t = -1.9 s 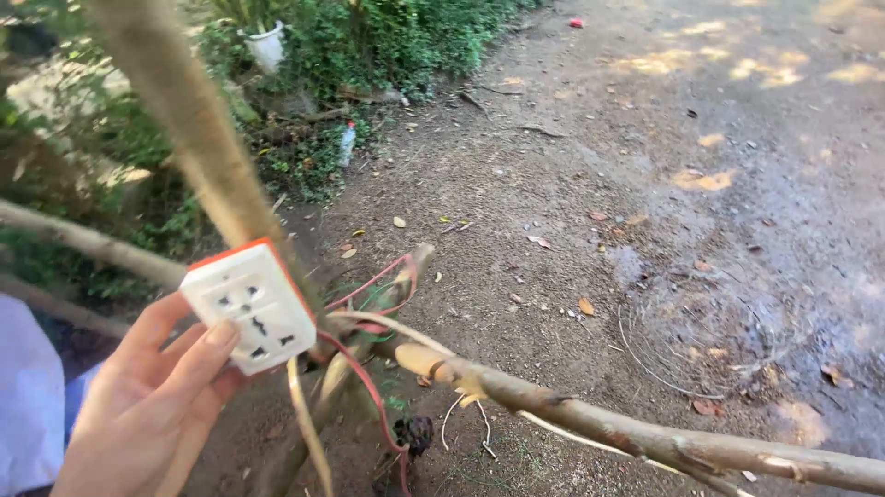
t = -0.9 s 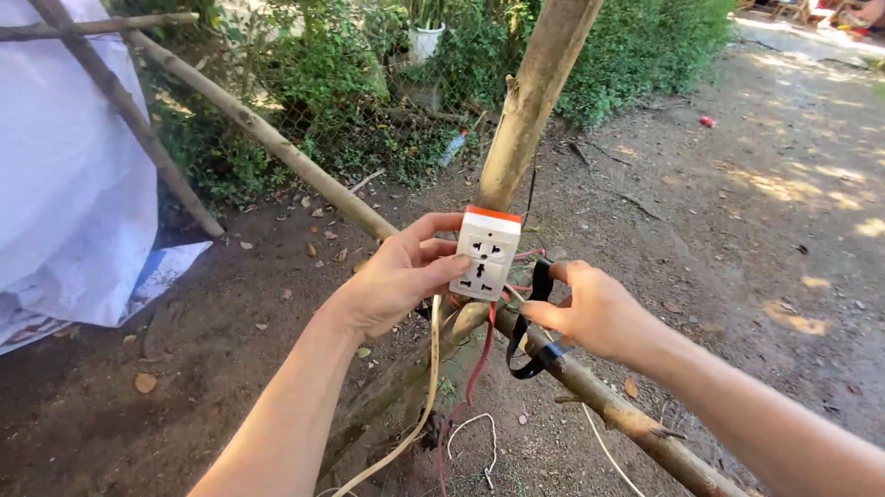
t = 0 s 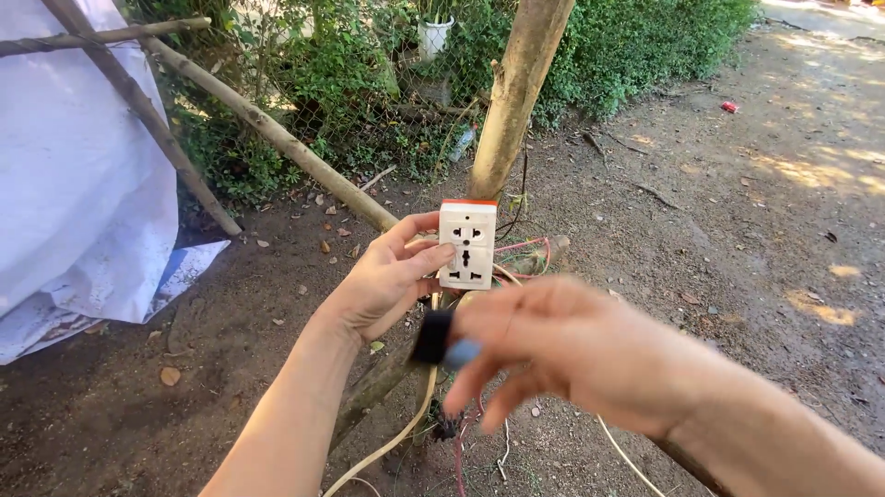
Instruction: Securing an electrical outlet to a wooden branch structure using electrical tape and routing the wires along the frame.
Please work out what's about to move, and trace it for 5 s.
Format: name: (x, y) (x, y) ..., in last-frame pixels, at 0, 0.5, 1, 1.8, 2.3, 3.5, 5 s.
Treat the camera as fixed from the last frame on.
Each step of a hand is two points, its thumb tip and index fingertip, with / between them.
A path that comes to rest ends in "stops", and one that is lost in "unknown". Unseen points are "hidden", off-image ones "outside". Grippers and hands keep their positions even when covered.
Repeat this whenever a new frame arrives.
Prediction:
strip of black electrical tape: (433, 337) (479, 339) (490, 330) (517, 324) (510, 298) (531, 327) (552, 334)
right hand: (465, 329)/(424, 358) (506, 266)/(498, 249) (516, 264)/(512, 300) (514, 230)/(522, 234) (507, 242)/(508, 247) (514, 256)/(510, 252) (541, 256)/(553, 266)

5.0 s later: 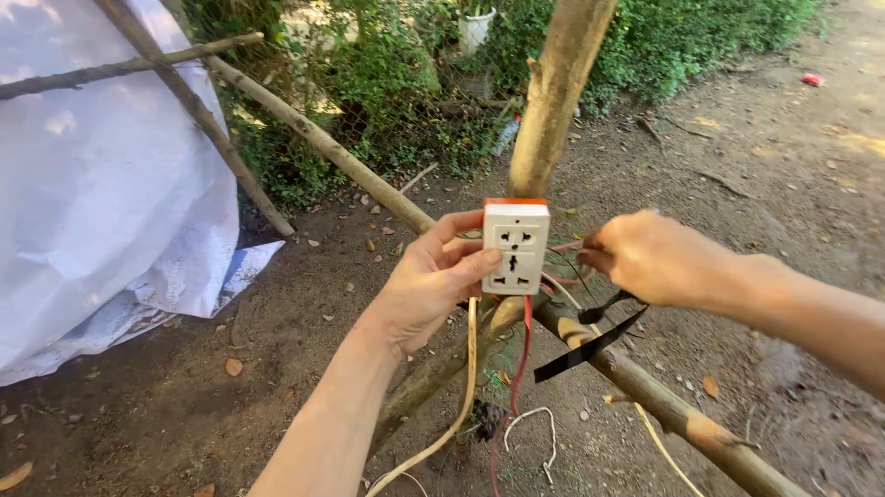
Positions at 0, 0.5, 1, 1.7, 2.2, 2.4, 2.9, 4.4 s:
strip of black electrical tape: (602, 341) (561, 366) (563, 348) (551, 345) (548, 337) (541, 335) (539, 333) (537, 347)
left hand: (505, 256)/(502, 218) (506, 248)/(497, 209) (506, 244)/(501, 204) (508, 244)/(496, 205) (506, 241)/(497, 200) (505, 242)/(496, 199) (506, 244)/(497, 206) (484, 301)/(489, 293)
right hand: (588, 258)/(602, 268) (528, 260)/(542, 236) (530, 262)/(537, 245) (524, 255)/(538, 229) (507, 256)/(524, 237) (503, 253)/(523, 236) (498, 257)/(518, 231) (511, 286)/(530, 237)

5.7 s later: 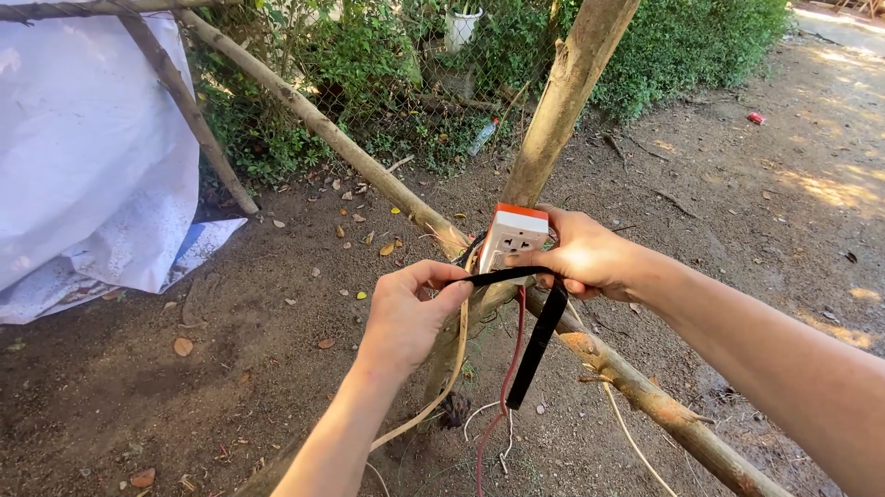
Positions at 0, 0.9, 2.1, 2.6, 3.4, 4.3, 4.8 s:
strip of black electrical tape: (550, 304) (548, 320) (561, 299) (561, 298) (563, 298) (556, 290) (546, 285)
left hand: (463, 292)/(461, 277) (540, 317)/(557, 306) (502, 264)/(490, 255) (495, 258)/(474, 243) (498, 258)/(488, 240) (492, 261)/(484, 245) (480, 258)/(475, 243)
right hand: (510, 258)/(531, 214) (512, 262)/(524, 214) (515, 255)/(528, 216) (516, 254)/(526, 217) (508, 256)/(521, 217) (526, 263)/(533, 211) (535, 256)/(532, 216)

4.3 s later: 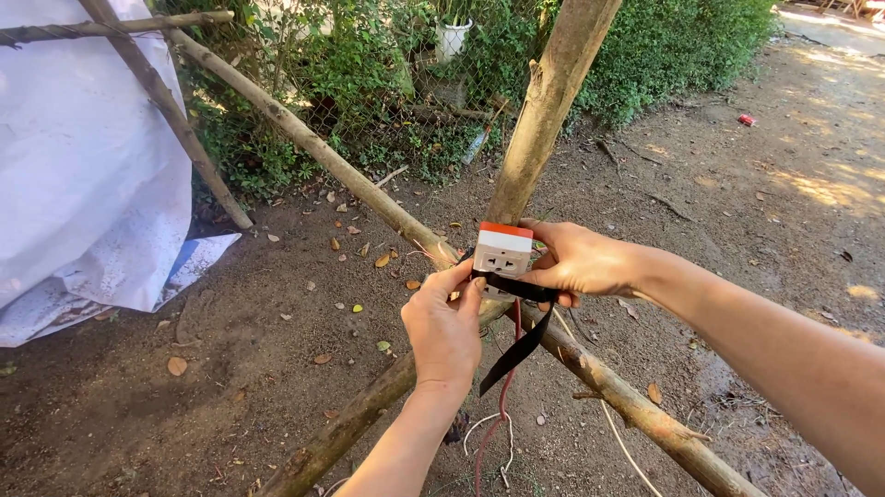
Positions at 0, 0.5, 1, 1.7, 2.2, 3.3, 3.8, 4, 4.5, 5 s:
strip of black electrical tape: (542, 306) (532, 301) (521, 315) (515, 305) (517, 297) (545, 280) (489, 284) (490, 285) (469, 201) (451, 222)
left hand: (478, 278)/(469, 262) (465, 275)/(461, 259) (465, 277)/(459, 259) (508, 294)/(462, 264) (512, 297)/(466, 273) (517, 300)/(475, 275) (517, 293)/(476, 276) (517, 290)/(478, 275) stops
right hand: (511, 281)/(518, 226) (519, 273)/(517, 231) (504, 289)/(508, 230) (506, 281)/(506, 232) (528, 267)/(519, 224) (547, 209)/(529, 212) (533, 180)/(516, 161) (506, 185)/(485, 177) (453, 185)/(441, 194) (424, 222)/(419, 230)

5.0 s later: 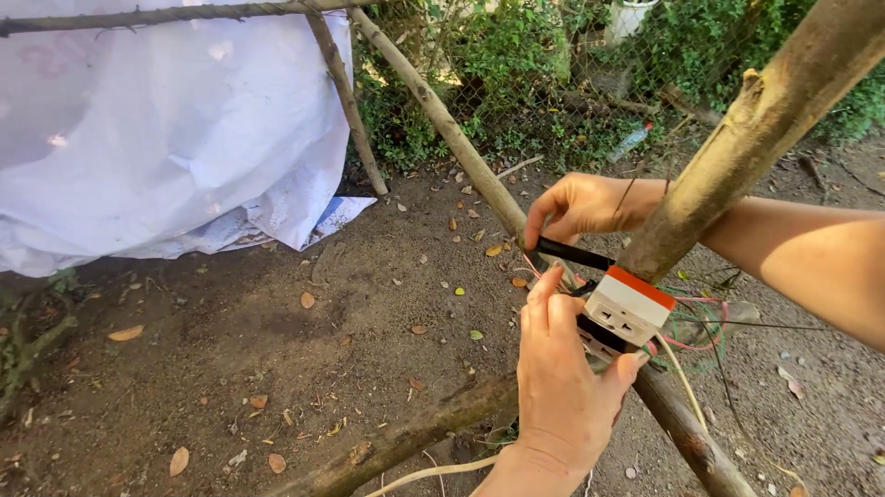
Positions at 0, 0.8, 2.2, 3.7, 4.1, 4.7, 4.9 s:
strip of black electrical tape: (571, 253) (551, 294) (549, 298) (559, 285) (565, 309) (580, 334) (579, 334)
left hand: (639, 357)/(589, 318) (631, 360)/(585, 319) (606, 375)/(582, 318) (521, 284)/(527, 292) (535, 339)/(541, 332) (546, 370)/(557, 371) (553, 374)/(560, 374)
right hand: (540, 242)/(532, 249) (702, 124)/(669, 137) (625, 333)/(664, 294) stops

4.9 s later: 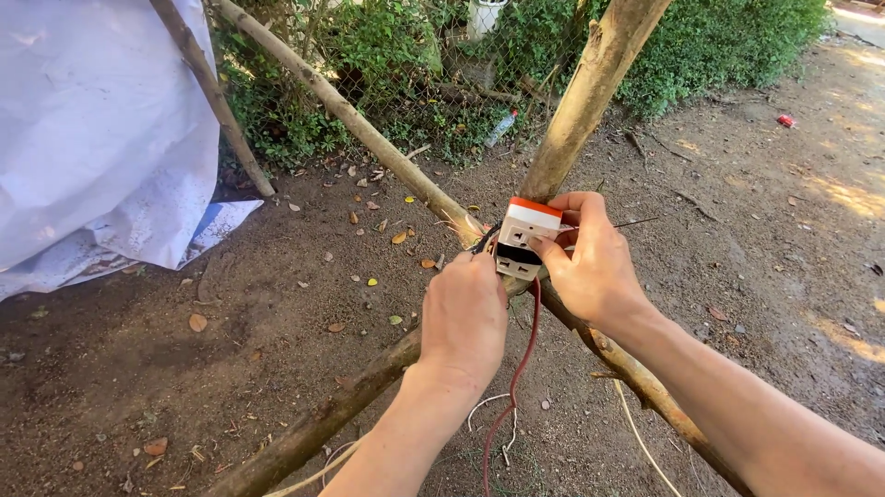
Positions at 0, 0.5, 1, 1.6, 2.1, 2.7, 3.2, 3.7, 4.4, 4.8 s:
left hand: (486, 285)/(491, 286) (517, 276)/(517, 280) (484, 275)/(494, 282) (458, 263)/(464, 270) (487, 274)/(492, 283) (528, 273)/(524, 283) (529, 267)/(529, 278) (553, 309)/(558, 305) (583, 294)/(575, 275) (573, 290)/(579, 282)

